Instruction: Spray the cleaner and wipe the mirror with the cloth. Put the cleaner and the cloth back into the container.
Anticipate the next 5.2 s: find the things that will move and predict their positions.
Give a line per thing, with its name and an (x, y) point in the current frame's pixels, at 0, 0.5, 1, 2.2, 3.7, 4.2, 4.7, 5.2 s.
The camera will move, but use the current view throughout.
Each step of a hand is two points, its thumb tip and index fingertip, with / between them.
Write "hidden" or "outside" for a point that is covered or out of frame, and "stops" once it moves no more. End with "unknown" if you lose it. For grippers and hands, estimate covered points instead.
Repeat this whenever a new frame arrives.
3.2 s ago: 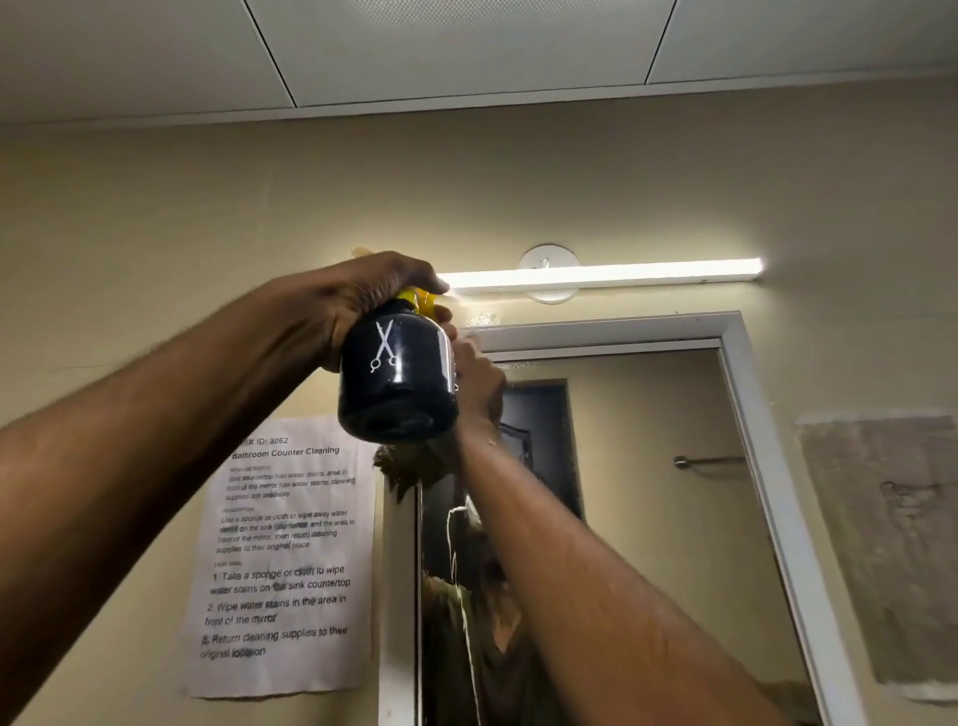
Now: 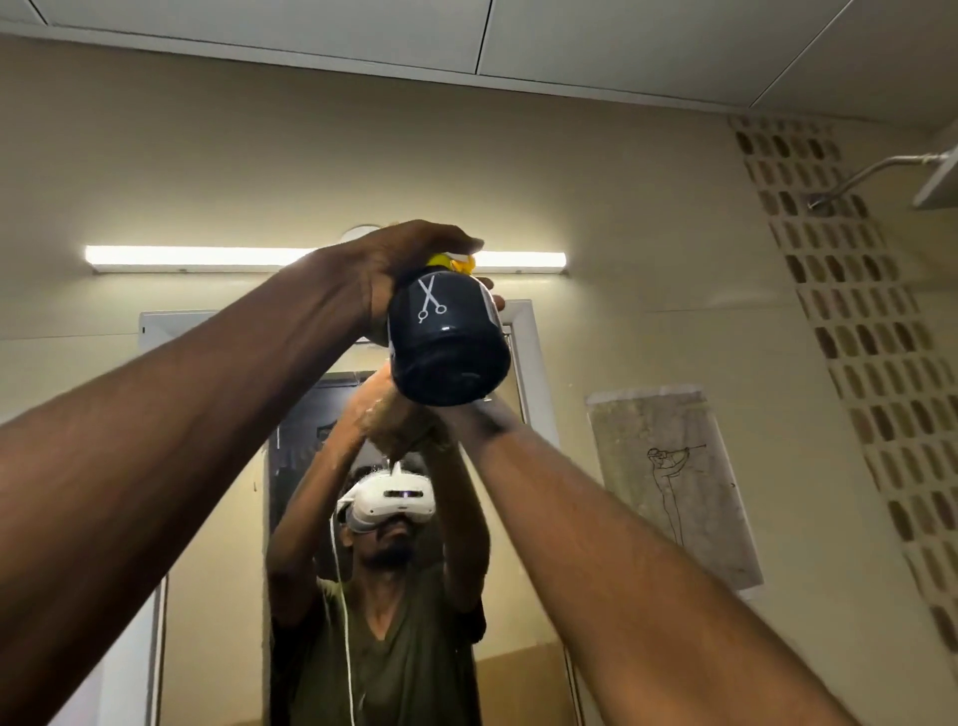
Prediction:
black spray bottle: hidden hidden (451, 351) (366, 544) hidden hidden hidden hidden
beige cloth with red stripes: hidden hidden (530, 380) (537, 534) outside hidden hidden hidden

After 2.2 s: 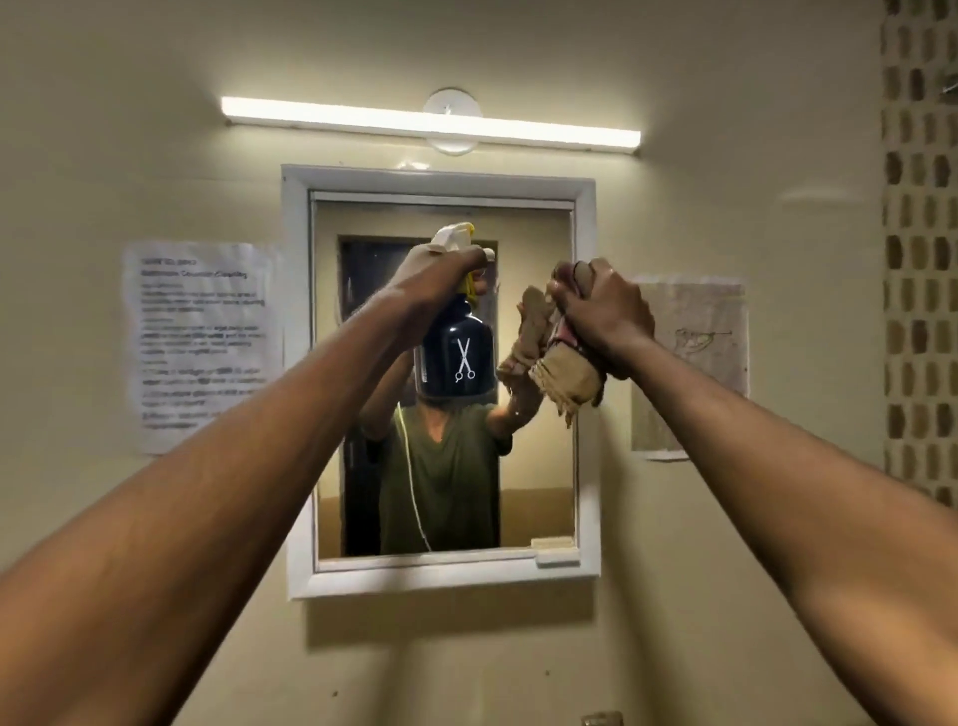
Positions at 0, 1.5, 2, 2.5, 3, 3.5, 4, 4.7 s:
black spray bottle: (457, 341) outside outside outside outside outside outside outside
beige cloth with red stripes: (569, 364) (484, 702) outside outside outside outside outside outside
left hand: (497, 256)/(487, 271) (434, 651)/(425, 650) (329, 693)/(328, 674) outside outside outside outside outside
right hand: (547, 279)/(574, 281) (480, 622)/(486, 591) (396, 665)/(404, 633) outside outside outside outside outside

